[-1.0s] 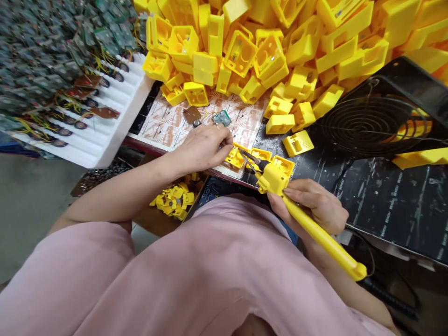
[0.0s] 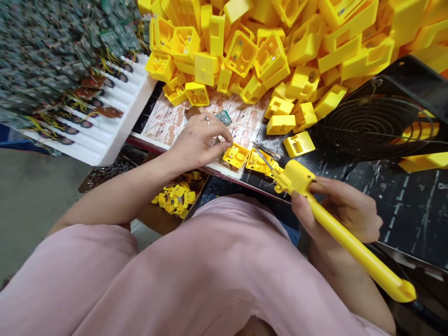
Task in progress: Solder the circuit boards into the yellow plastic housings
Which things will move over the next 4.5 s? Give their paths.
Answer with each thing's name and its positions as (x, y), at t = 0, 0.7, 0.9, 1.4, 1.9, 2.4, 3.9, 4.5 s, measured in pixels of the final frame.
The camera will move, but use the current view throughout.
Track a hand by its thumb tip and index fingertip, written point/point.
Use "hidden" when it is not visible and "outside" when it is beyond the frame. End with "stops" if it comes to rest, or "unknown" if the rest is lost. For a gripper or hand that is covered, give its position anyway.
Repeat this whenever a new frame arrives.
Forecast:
yellow soldering gun: (307, 192) (287, 196) (288, 194) (292, 190) (320, 181) (286, 151) (285, 120) (307, 116)
small green circuit board: (223, 118) (223, 118) (223, 118) (223, 118) (223, 118) (234, 127) (243, 134) (256, 129)
left hand: (230, 142)/(229, 144) (222, 157)/(219, 158) (224, 158)/(218, 158) (221, 156)/(217, 158) (220, 120)/(221, 114) (234, 122)/(231, 121) (231, 111)/(233, 110) (241, 129)/(237, 133)
right hand: (286, 189)/(312, 174) (275, 199)/(281, 194) unknown

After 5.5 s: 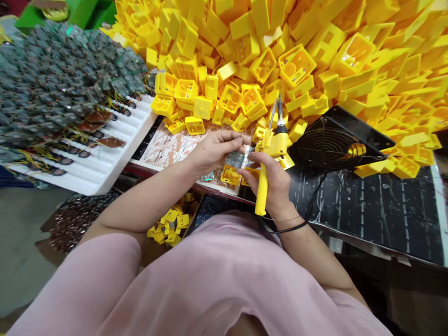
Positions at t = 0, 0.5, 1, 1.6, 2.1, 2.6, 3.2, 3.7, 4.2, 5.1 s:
yellow soldering gun: (270, 154) (290, 170) (295, 186) (301, 206) (292, 205) (304, 205) (308, 211) (295, 207) (325, 202) (276, 170)
yellow plastic housing: (252, 176) (252, 175) (246, 156) stops
yellow plastic housing: hidden (273, 183) (274, 183) (274, 183) (274, 183) (274, 183) (274, 183) (274, 183) (274, 183) (252, 179)
small green circuit board: (236, 159) hidden hidden hidden hidden hidden hidden hidden hidden (235, 175)
left hand: (253, 141)/(248, 145) (236, 169)/(236, 170) (244, 169)/(235, 173) (244, 164)/(236, 169) (244, 165)/(237, 167) (244, 164)/(238, 168) (240, 173)/(237, 177) (240, 174)/(235, 176) (240, 174)/(236, 175) (216, 153)/(213, 147)
right hand: (244, 166)/(253, 154) (258, 186)/(263, 177) unknown

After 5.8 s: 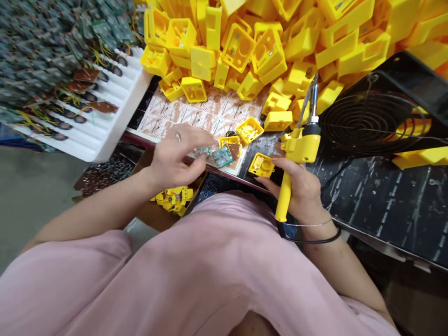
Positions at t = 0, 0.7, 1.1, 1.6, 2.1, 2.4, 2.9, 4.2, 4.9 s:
yellow soldering gun: (295, 157) (288, 161) (275, 149) (296, 125) (292, 133) (304, 136) (299, 148) (310, 226) (303, 219)
small green circuit board: (222, 157) (219, 155) (240, 165) (251, 150) (248, 153) (251, 151) (246, 152) hidden hidden
left hand: (209, 150)/(219, 147) (224, 165)/(219, 150) (226, 175)/(233, 160) (243, 138)/(250, 136) (248, 131)/(242, 137) (232, 121)/(231, 127) (266, 126)/(255, 137) (256, 158)/(245, 163) (252, 162)/(245, 162)
right hand: (258, 177)/(268, 160) (243, 181)/(256, 164) (246, 162)/(249, 156) (260, 145)/(265, 136) (259, 146)/(265, 140) (264, 145)/(276, 139) (254, 160)/(273, 149) (294, 223)/(303, 227) (286, 218)/(297, 227)

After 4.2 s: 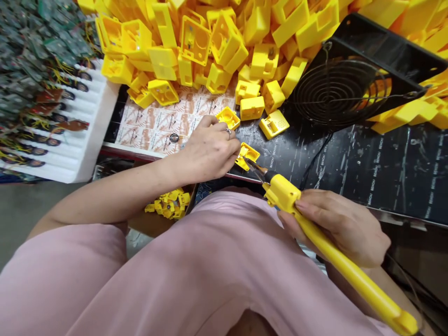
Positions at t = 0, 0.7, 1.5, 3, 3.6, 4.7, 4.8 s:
yellow soldering gun: (294, 206) (285, 201) (318, 192) hidden (289, 200) (308, 190) (308, 190)
left hand: (237, 150)/(229, 157) (234, 154)/(228, 156) (233, 151)/(226, 154) (232, 150)/(228, 157) (232, 150)/(227, 156) (235, 152)/(231, 152) (231, 152)/(229, 146)
right hand: (280, 207)/(287, 209) (271, 203)/(279, 210) (300, 195)/(308, 177) unknown

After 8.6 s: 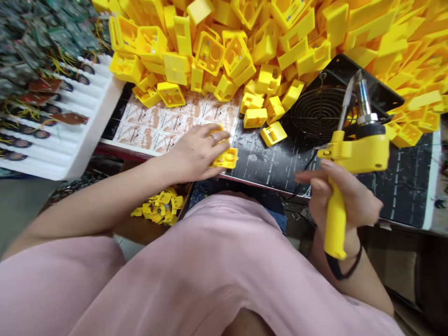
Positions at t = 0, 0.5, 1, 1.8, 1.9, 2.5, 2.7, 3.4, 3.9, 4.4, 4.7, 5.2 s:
yellow soldering gun: hidden (284, 123) (300, 134) (261, 148) (254, 144) (265, 150) (263, 151) (267, 143) (246, 139) (309, 177) (326, 172) (280, 184)
yellow plastic housing: (273, 133) (267, 134) (259, 169) (250, 159) (245, 158) (238, 156) (238, 157) (239, 156) (235, 158) (247, 158) stops
yellow plastic housing: (255, 118) (258, 113) (233, 151) (240, 156) (238, 155) (229, 153) stops
yellow plastic housing: hidden hidden hidden hidden hidden (252, 162) (250, 163) (252, 163) (258, 163) (265, 163) stops
small green circuit board: hidden hidden hidden hidden hidden hidden hidden (165, 111) (197, 126) (200, 142) (202, 149) hidden
left hand: (221, 170)/(227, 152) (250, 121)/(259, 106) (235, 154)/(243, 131) (175, 97)/(167, 86) (173, 97)/(165, 88) (127, 62)/(127, 61) (98, 27)/(89, 14) (128, 103)/(138, 107) (192, 129)/(200, 116) (208, 141)/(211, 143) (214, 151)/(215, 154) (216, 154)/(213, 156)

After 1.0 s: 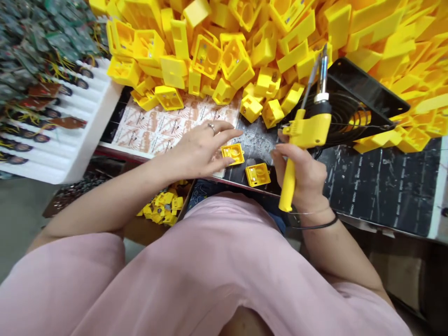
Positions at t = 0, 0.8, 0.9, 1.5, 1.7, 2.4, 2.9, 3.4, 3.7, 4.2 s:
yellow soldering gun: (301, 140) (261, 153) (254, 149) (264, 156) (262, 157) (266, 149) (246, 144) (308, 187) (327, 182) (279, 191)
yellow plastic housing: (258, 175) (249, 164) (244, 163) (237, 160) (237, 161) (238, 161) (234, 162) (246, 164) stops
yellow plastic housing: (232, 154) (240, 159) (237, 158) (229, 156) stops
yellow plastic housing: hidden hidden hidden (251, 167) (249, 168) (251, 169) (257, 169) (264, 170) stops
small green circuit board: hidden hidden hidden hidden hidden (164, 114) (196, 129) (199, 145) (201, 152) hidden
left hand: (234, 158)/(243, 134) (175, 99)/(168, 88) (174, 99)/(166, 90) (128, 64)/(128, 62) (100, 28)/(91, 15) (127, 106)/(138, 109) (192, 131)/(200, 118) (208, 144)/(211, 146) (213, 154)/(214, 157) (215, 157)/(212, 159)
right hand: (267, 158)/(268, 147) (241, 171)/(242, 159) (238, 170)/(238, 158) (241, 168)/(240, 152) (241, 166)/(239, 150) (234, 173)/(241, 151) (227, 167)/(225, 151) (298, 198)/(325, 158) (355, 180)/(319, 153) (269, 195)/(275, 190)

